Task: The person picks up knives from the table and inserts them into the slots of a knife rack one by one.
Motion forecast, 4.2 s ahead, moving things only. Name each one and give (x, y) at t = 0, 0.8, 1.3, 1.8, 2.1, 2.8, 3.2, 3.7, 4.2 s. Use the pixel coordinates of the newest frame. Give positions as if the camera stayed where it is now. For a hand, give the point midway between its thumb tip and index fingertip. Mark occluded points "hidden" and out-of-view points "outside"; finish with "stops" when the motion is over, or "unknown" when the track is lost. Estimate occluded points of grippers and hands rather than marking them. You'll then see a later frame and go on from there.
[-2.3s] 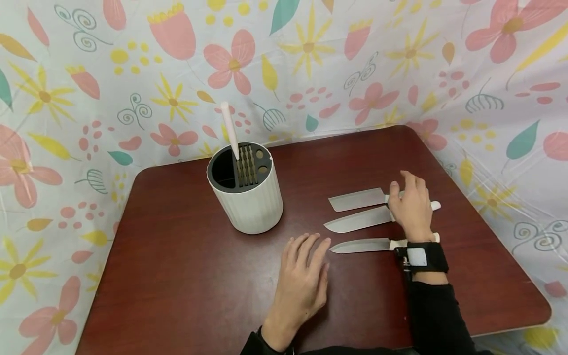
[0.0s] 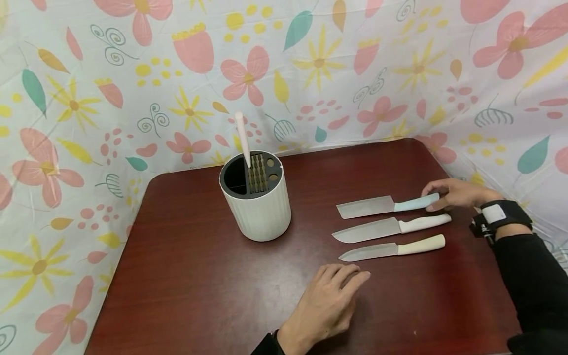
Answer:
cleaver knife with light blue handle: (390, 205) (391, 199) (389, 194) (383, 190) (376, 189) (368, 184) (365, 179) (353, 175) (346, 184)
left hand: (368, 284) (364, 274) (362, 271) (356, 265) (351, 262) (346, 256) (342, 249) (338, 237) (340, 233)
right hand: (434, 204) (439, 192) (437, 181) (426, 174) (414, 170) (396, 162) (388, 159) (374, 162) (364, 172)

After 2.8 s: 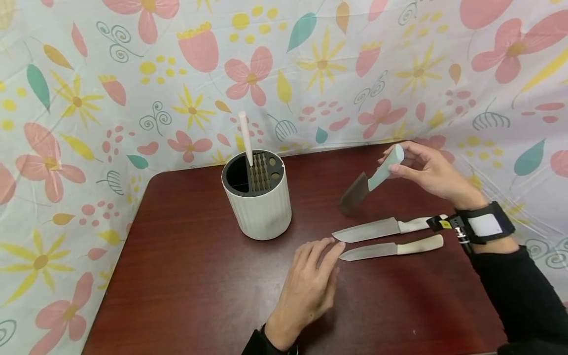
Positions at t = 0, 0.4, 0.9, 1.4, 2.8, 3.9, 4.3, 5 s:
cleaver knife with light blue handle: (369, 183) (366, 178) (355, 175) (349, 182) (333, 200) (333, 216) (333, 219) (335, 227)
left hand: (348, 254) (344, 246) (340, 235) (342, 231) (341, 224) (350, 232) (352, 235) (348, 240)
right hand: (396, 163) (389, 159) (376, 162) (366, 171) (340, 208) (337, 222) (338, 227) (340, 234)

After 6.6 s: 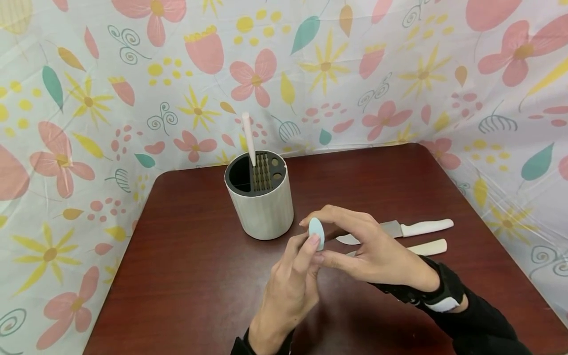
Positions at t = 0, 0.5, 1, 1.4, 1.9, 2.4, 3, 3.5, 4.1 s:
cleaver knife with light blue handle: (316, 240) (306, 238) (296, 243) (289, 242) (285, 239) (281, 239) (271, 237) (267, 235) (257, 231)
left hand: (330, 248) (317, 243) (307, 237) (300, 235) (296, 231) (292, 230) (281, 228) (274, 229) (261, 230)
right hand: (316, 243) (309, 238) (307, 217) (302, 193) (288, 173) (284, 163) stops

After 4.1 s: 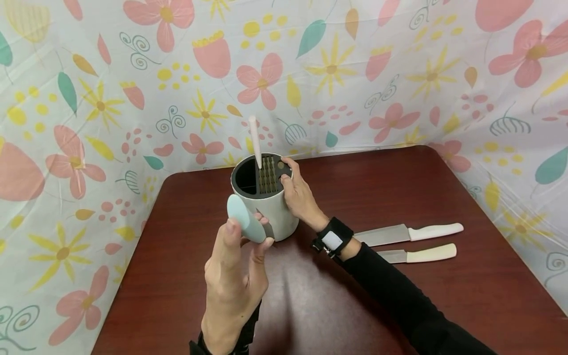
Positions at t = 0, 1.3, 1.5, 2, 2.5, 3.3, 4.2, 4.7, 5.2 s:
cleaver knife with light blue handle: (260, 234) (242, 198) (242, 195) (244, 187) (246, 183) (248, 180) (246, 182) (249, 183) (250, 186)
left hand: (264, 233) (241, 200) (242, 198) (245, 187) (250, 183) (254, 178) (249, 180) (253, 183) (255, 187)

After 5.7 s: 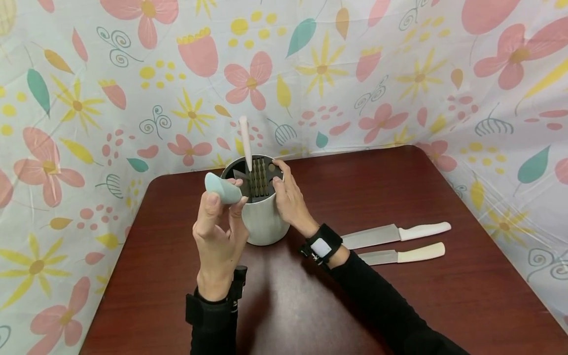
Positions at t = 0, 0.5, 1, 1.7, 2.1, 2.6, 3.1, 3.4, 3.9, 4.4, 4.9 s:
cleaver knife with light blue handle: (238, 195) (237, 194) (241, 192) (245, 187) (247, 186) (247, 184) (248, 181) (249, 180) (249, 178) (249, 174) (250, 172)
left hand: (242, 197) (240, 196) (242, 192) (248, 183) (250, 181) (249, 176) (252, 169) (254, 167) (256, 164) (256, 159) (256, 157)

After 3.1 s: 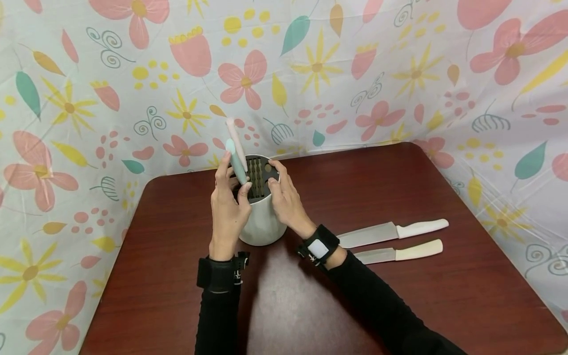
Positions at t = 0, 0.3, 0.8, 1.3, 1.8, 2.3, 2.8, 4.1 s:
cleaver knife with light blue handle: (243, 181) (244, 181) (244, 179) (244, 175) (245, 173) stops
left hand: (247, 170) (248, 168) (251, 164) (251, 160) (251, 157) stops

